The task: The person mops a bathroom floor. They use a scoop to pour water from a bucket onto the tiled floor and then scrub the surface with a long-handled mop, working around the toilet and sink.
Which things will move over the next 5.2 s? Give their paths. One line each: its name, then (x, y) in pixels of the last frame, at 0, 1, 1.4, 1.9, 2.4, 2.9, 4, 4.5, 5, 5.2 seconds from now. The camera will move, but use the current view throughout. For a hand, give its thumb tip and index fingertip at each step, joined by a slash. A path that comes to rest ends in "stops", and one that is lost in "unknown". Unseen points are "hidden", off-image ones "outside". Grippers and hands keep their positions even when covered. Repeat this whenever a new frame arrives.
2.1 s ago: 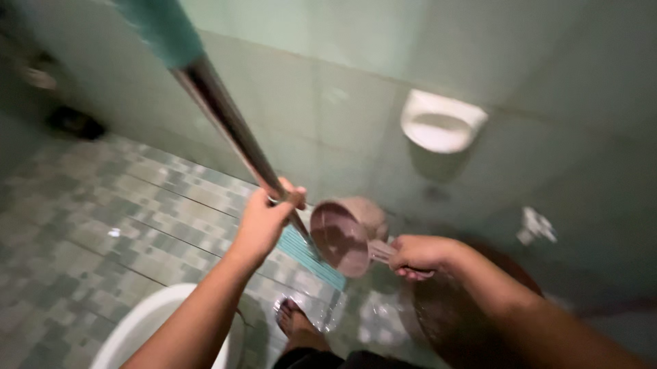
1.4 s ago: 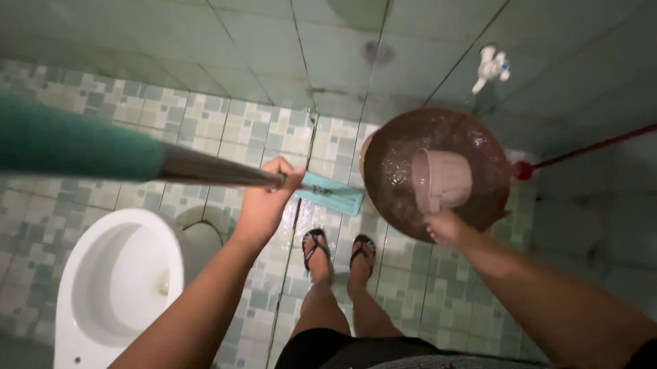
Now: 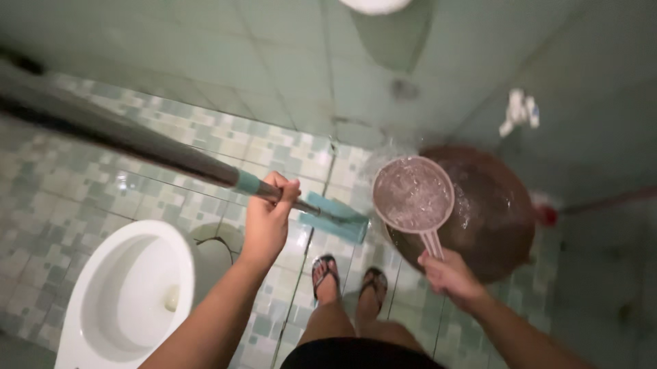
teal flat mop with metal handle: (249, 184) outside outside outside outside outside (206, 55) (316, 142) (336, 146) (333, 152)
pink plastic water scoop: (413, 196) (141, 89) outside outside outside outside (361, 129) (440, 201) (421, 216) (416, 201)
left hand: (295, 182)/(291, 198) outside outside outside outside outside (248, 72)/(254, 81) (343, 148)/(340, 148) (358, 151)/(355, 151) (354, 156)/(348, 153)
right hand: (421, 258)/(422, 259) (180, 123)/(193, 126) (30, 65)/(53, 54) outside outside outside (370, 165)/(372, 171) (427, 229)/(425, 231) (424, 232)/(423, 242) (432, 233)/(430, 240)

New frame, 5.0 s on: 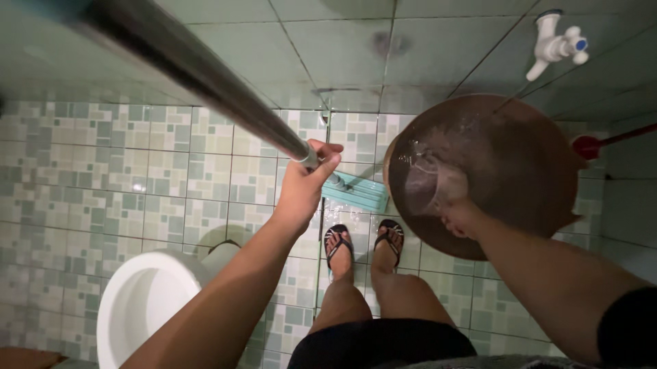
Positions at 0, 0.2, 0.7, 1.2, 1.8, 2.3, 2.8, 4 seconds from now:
teal flat mop with metal handle: (309, 159) (306, 168) (175, 208) (15, 299) outside outside outside (297, 166)
pink plastic water scoop: (434, 186) (426, 176) (364, 145) (297, 162) outside outside (142, 133) (434, 217)
left hand: (338, 159)/(333, 160) (333, 167)/(326, 165) (221, 194)/(217, 197) (29, 271)/(50, 269) outside outside outside (341, 178)/(336, 183)
right hand: (440, 205)/(441, 215) (450, 212)/(448, 220) (426, 211)/(420, 209) (323, 169)/(331, 175) outside outside (164, 130)/(167, 144) (467, 179)/(449, 153)

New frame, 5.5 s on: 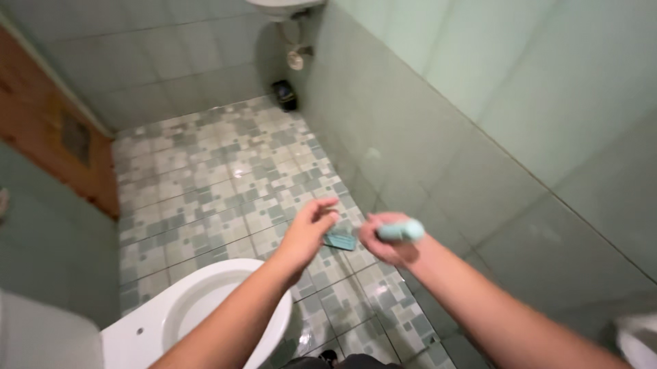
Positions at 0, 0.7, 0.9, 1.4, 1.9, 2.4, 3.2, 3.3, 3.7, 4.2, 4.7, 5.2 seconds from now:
teal flat mop with metal handle: (361, 234) (336, 186) (340, 173) (338, 120) (327, 115) (286, 96) (239, 86) (234, 83) (224, 74) (184, 82) (213, 85) (202, 75)
left hand: (334, 217)/(337, 203) (323, 203)/(331, 187) (326, 170)/(330, 157) (349, 107)/(350, 99) (329, 97)/(327, 92) (280, 59)/(280, 54) (219, 37)/(219, 33) (215, 35)/(215, 30) (207, 38)/(205, 37) (202, 33)/(197, 33) (198, 17)/(193, 18) (200, 23)/(194, 24)
right hand: (368, 214)/(372, 220) (354, 188)/(351, 197) (367, 182)/(361, 192) (356, 115)/(354, 117) (341, 130)/(344, 132) (301, 108)/(303, 112) (268, 96)/(264, 96) (267, 88)/(265, 92) (250, 80)/(244, 82) (212, 87)/(206, 88) (252, 83)/(245, 88) (229, 81)/(227, 85)

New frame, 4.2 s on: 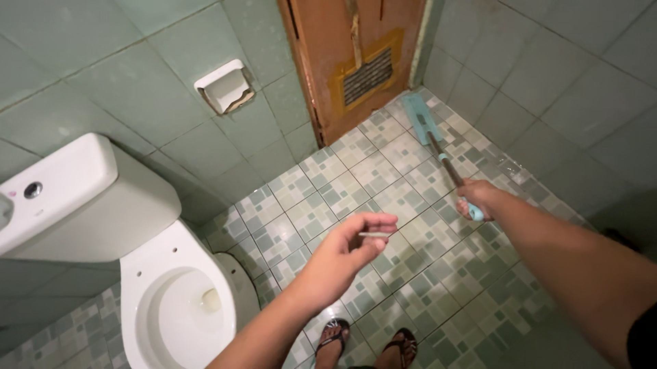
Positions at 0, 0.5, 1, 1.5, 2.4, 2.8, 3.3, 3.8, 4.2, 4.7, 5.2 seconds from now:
teal flat mop with metal handle: (443, 158) (434, 212) (470, 174) (430, 172) (388, 240) (397, 197) (312, 315) (338, 309) (338, 323) (301, 359) outside
left hand: (382, 241)/(394, 223) (418, 219)/(427, 199) (405, 228)/(414, 207) (388, 239)/(398, 215) (269, 288)/(290, 262) (246, 320)/(266, 291) outside/(254, 360) outside outside outside outside
right hand: (458, 195)/(454, 187) (465, 279)/(464, 260) (483, 217)/(479, 214) (451, 214)/(448, 207) (409, 310)/(410, 306) (411, 239)/(410, 231) outside/(351, 366) outside/(368, 363) outside/(345, 367) outside outside

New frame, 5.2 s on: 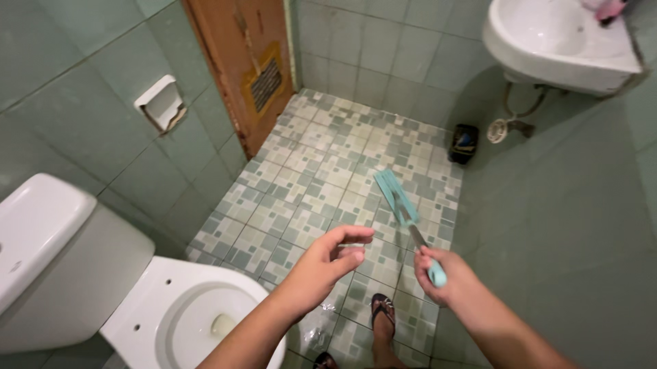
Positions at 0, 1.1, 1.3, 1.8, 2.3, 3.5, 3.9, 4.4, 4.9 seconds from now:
teal flat mop with metal handle: (410, 223) (441, 175) (441, 139) (431, 118) (391, 107) (350, 86) (357, 98) (371, 101) (356, 123)
left hand: (361, 258)/(372, 234) (370, 191)/(376, 178) (383, 150)/(388, 140) (394, 98)/(396, 88) (395, 89)/(397, 81) (319, 44)/(319, 34) (358, 57)/(355, 45) (394, 77)/(386, 66) (378, 96)/(367, 85)
right hand: (425, 249)/(424, 254) (472, 174)/(473, 177) (452, 134)/(454, 136) (447, 140)/(449, 141) (421, 134)/(414, 129) (375, 110)/(371, 109) (399, 117)/(382, 107) (400, 121)/(402, 122) (392, 148)/(381, 136)

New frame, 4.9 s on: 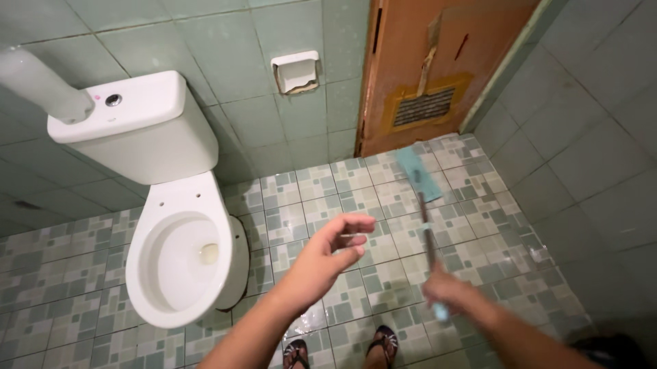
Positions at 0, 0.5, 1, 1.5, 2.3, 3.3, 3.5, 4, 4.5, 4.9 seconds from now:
teal flat mop with metal handle: (426, 225) (359, 255) (427, 251) (306, 292) (473, 285) (494, 207) (483, 184) (471, 130) (472, 106) (520, 32)
left hand: (362, 250)/(372, 224) (282, 286)/(299, 258) (190, 332)/(211, 294) (200, 339)/(220, 296) (270, 312)/(291, 278) (478, 215)/(496, 189) (465, 197)/(481, 175) (459, 98)/(475, 79) (451, 75)/(460, 57) (527, 25)/(526, 3)
right hand: (430, 289)/(440, 263) (378, 310)/(381, 299) (408, 276)/(410, 280) (296, 330)/(302, 334) (468, 304)/(465, 313) (490, 241)/(491, 246) (490, 222)/(491, 223) (534, 145)/(527, 144) (490, 109)/(494, 111) outside/(530, 1)

